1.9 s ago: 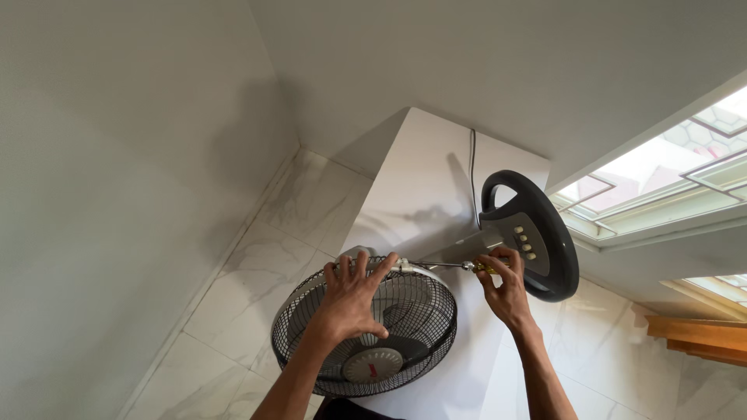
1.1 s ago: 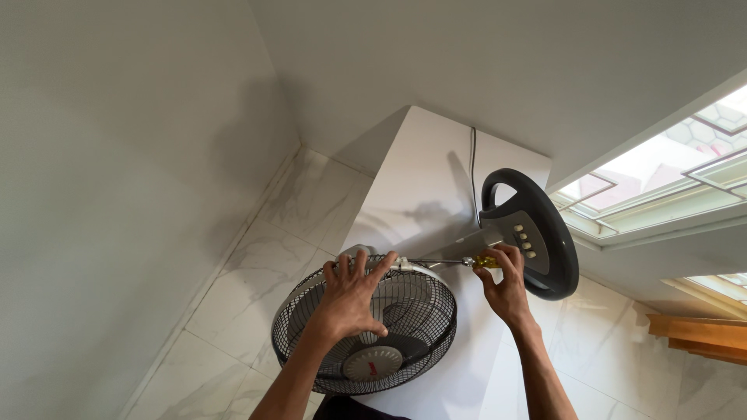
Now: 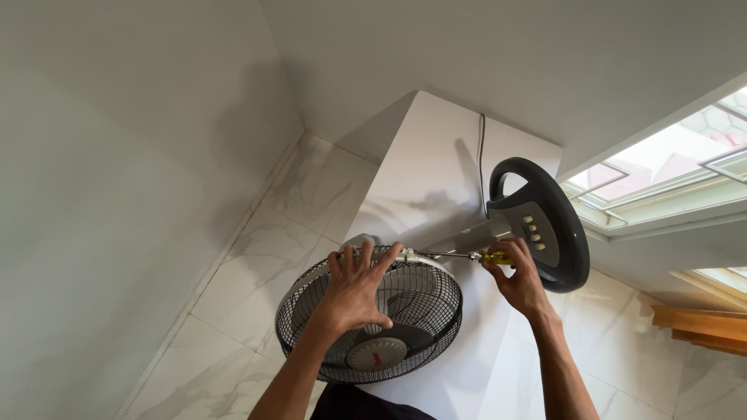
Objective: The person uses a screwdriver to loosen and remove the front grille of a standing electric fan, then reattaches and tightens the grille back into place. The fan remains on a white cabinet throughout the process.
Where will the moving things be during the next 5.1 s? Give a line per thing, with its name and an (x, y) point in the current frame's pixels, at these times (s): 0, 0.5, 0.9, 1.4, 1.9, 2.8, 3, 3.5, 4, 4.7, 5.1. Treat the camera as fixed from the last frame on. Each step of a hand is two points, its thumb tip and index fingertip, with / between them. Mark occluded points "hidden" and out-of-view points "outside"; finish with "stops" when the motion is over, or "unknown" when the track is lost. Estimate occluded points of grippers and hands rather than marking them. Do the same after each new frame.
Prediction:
yellow-handled screwdriver: (470, 255) (471, 253) (472, 255) (472, 255) (473, 249) (473, 251) (479, 251) (486, 242) (494, 230) (498, 227) (501, 242)
left hand: (386, 333)/(399, 246) (387, 333)/(397, 246) (388, 333)/(400, 246) (388, 331)/(386, 243) (392, 325)/(390, 244) (394, 325)/(390, 244) (393, 322)/(387, 239) (386, 273)/(366, 223) (330, 244)/(330, 237) (315, 254)/(312, 239) (300, 275)/(300, 264)
right hand: (485, 266)/(489, 250) (486, 262)/(488, 247) (486, 261)/(483, 248) (482, 266)/(492, 250) (487, 259)/(493, 243) (486, 260)/(483, 248) (493, 262)/(492, 251) (464, 258)/(463, 250) (474, 247)/(479, 257) (486, 250)/(479, 242) (484, 263)/(481, 257)

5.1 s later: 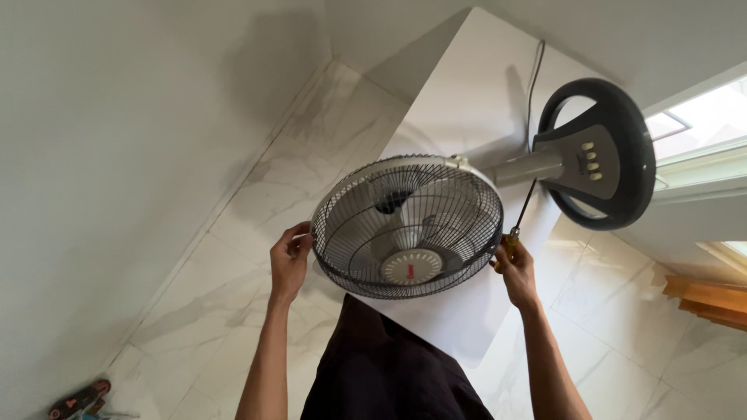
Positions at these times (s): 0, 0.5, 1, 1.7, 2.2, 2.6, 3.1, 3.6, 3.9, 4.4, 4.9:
yellow-handled screwdriver: (517, 226) (534, 231) (554, 232) (512, 262) (495, 271) (491, 274) (498, 275) (515, 270) (537, 254) (512, 221) (491, 216)
left hand: (311, 236)/(311, 225) (326, 238)/(327, 229) (334, 234)/(333, 220) (385, 265)/(375, 248) (387, 271)/(375, 250) (393, 273)/(384, 258) (394, 271)/(387, 254) (385, 267)/(379, 255) (329, 222)/(325, 210) (395, 188)/(376, 148) (412, 190)/(409, 175)
right hand: (497, 246)/(494, 240) (501, 246)/(498, 238) (514, 244)/(513, 235) (486, 267)/(489, 256) (487, 262)/(488, 257) (481, 265)/(481, 260) (481, 272)/(482, 264) (487, 274)/(485, 269) (508, 267)/(507, 260) (512, 242)/(511, 236) (503, 231)/(505, 219)

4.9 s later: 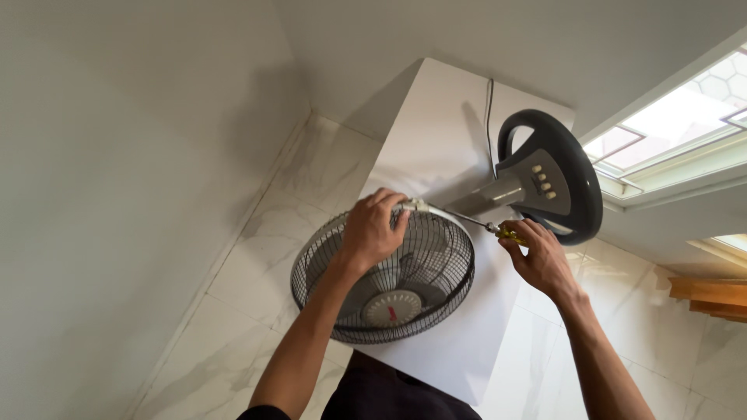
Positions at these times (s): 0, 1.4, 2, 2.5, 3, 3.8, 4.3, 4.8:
yellow-handled screwdriver: (488, 226) (486, 246) (483, 245) (484, 244) (486, 238) (485, 246) (488, 243) (489, 240)
left hand: (407, 214)/(403, 200) (407, 248)/(404, 242) (408, 250)/(405, 242) (411, 252)/(407, 246) (417, 291)/(389, 229) (413, 311)/(384, 239) (414, 311)/(393, 241) (414, 307)/(393, 236)
right hand: (502, 240)/(502, 228) (502, 255)/(501, 243) (502, 250)/(497, 236) (500, 251)/(509, 228) (502, 248)/(506, 229) (500, 259)/(510, 235) (508, 249)/(506, 233) (503, 251)/(514, 229)

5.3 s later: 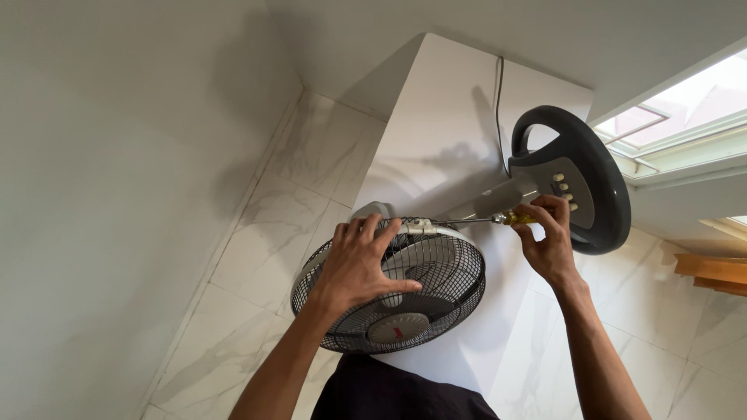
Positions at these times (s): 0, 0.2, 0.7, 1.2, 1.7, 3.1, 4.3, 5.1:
yellow-handled screwdriver: (495, 219) (495, 219) (495, 219) (532, 209) (527, 187) (498, 208) (485, 229) (486, 226)
left hand: (418, 297)/(396, 223) (419, 294)/(397, 221) (419, 290)/(398, 219) (390, 244)/(357, 200) (369, 251)/(323, 224) (408, 210)/(395, 183) (412, 233)/(407, 226) (412, 234)/(406, 228)
right hand: (515, 226)/(517, 209) (515, 227)/(517, 210) (517, 223)/(514, 210) (511, 229)/(519, 222) (491, 208)/(503, 194) (507, 222)/(514, 207) (497, 239)/(501, 224) (502, 236)/(505, 218)

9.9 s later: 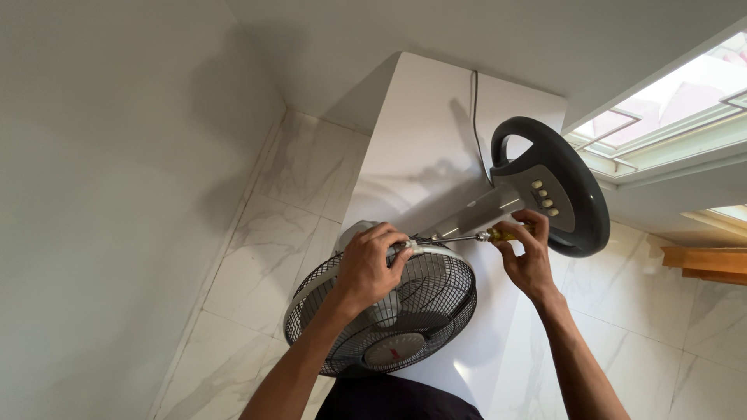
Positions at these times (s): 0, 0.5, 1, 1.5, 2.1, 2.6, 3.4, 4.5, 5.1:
left hand: (409, 251)/(405, 242) (408, 251)/(403, 243) (409, 253)/(403, 244) (410, 253)/(405, 246) (407, 254)/(401, 246) (409, 255)/(403, 248) (391, 257)/(384, 247) (395, 259)/(389, 252) (396, 261)/(391, 255)

